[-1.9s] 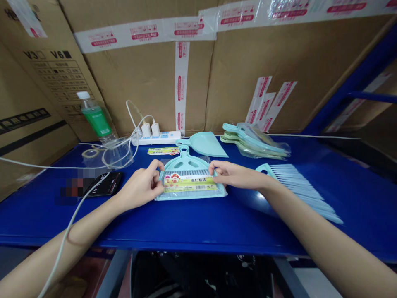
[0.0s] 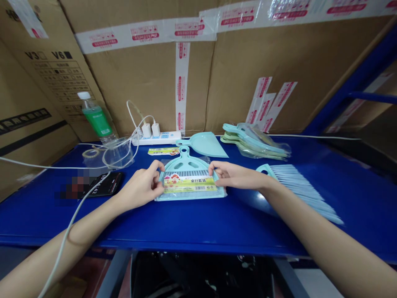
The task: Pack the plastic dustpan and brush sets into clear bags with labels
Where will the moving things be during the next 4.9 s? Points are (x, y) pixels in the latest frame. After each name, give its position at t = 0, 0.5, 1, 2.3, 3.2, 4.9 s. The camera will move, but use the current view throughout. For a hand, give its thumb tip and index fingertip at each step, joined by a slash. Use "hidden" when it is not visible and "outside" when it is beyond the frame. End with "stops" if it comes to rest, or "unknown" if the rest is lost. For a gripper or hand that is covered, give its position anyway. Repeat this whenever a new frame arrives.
bagged dustpan and brush set: (187, 175) (187, 175) (187, 175) (187, 176) (186, 171) (253, 126)
left hand: (160, 185)/(162, 177) (160, 185)/(163, 177) (159, 185)/(163, 177) (159, 186)/(164, 178) (159, 183)/(161, 175) (171, 184)/(170, 191)
right hand: (212, 187)/(210, 177) (212, 185)/(210, 176) (210, 185)/(210, 177) (203, 184)/(210, 179) (208, 175)/(210, 171) (261, 125)/(259, 126)

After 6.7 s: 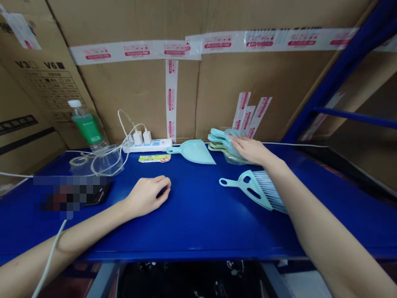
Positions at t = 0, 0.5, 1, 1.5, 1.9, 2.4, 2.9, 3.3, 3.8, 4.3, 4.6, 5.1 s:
light blue dustpan: (195, 151) (195, 151) (195, 152) (193, 169) (190, 185) (189, 190) (189, 191) (192, 194) (205, 205) (203, 205) stops
light blue hand brush: (259, 189) (259, 189) (259, 189) (259, 189) (259, 189) (259, 189) (255, 192) (240, 196) (202, 209) (197, 209) (196, 206) (196, 206)
left hand: (167, 188)/(166, 193) (182, 174)/(188, 167) (186, 171)/(191, 162) (180, 184)/(185, 183) (177, 201)/(177, 203) (179, 210)/(180, 211) (179, 210)/(180, 211) (179, 213)/(184, 213) (179, 216)/(191, 218) (168, 182)/(163, 195) (168, 184)/(168, 194) (174, 187)/(177, 195)
right hand: (228, 142)/(223, 136) (225, 142)/(220, 136) (230, 138)/(225, 134) (225, 143)/(222, 135) (221, 150)/(218, 136) (216, 160)/(214, 158) (230, 190)/(229, 181) (210, 181)/(212, 176) (179, 191)/(177, 188) (172, 201)/(166, 191) (186, 214)/(170, 186) (181, 214)/(167, 186)

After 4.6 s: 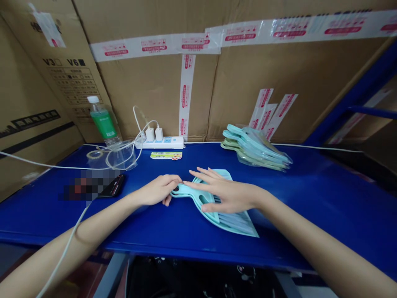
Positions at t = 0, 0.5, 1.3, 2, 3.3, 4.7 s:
light blue dustpan: (217, 204) (217, 204) (217, 205) (217, 205) (200, 201) (200, 201)
light blue hand brush: (214, 205) (213, 206) (213, 206) (213, 206) (191, 187) (191, 187)
yellow paper label: (166, 156) (166, 156) (166, 156) (166, 156) (166, 156) (183, 153)
left hand: (182, 181)/(180, 191) (188, 184)/(190, 193) (189, 186)/(191, 191) (188, 187)/(191, 192) (157, 172)/(158, 178) (174, 164)/(185, 158)
right hand: (200, 212)/(183, 183) (195, 213)/(180, 183) (194, 213)/(180, 181) (194, 212)/(180, 182) (193, 221)/(178, 183) (203, 168)/(194, 157)

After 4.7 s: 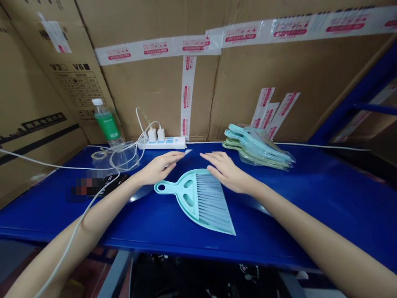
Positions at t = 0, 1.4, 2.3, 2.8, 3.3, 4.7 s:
yellow paper label: (185, 153) (210, 199) (211, 201) (214, 201) stops
left hand: (176, 164)/(187, 158) (199, 229)/(219, 217) (199, 232)/(215, 232) (199, 230)/(214, 229) (200, 228)/(213, 227) (148, 169)/(149, 170)
right hand: (205, 168)/(196, 157) (204, 178)/(202, 178) (202, 186)/(195, 176) (206, 175)/(210, 179) (208, 173)/(204, 172) (215, 167)/(211, 174)

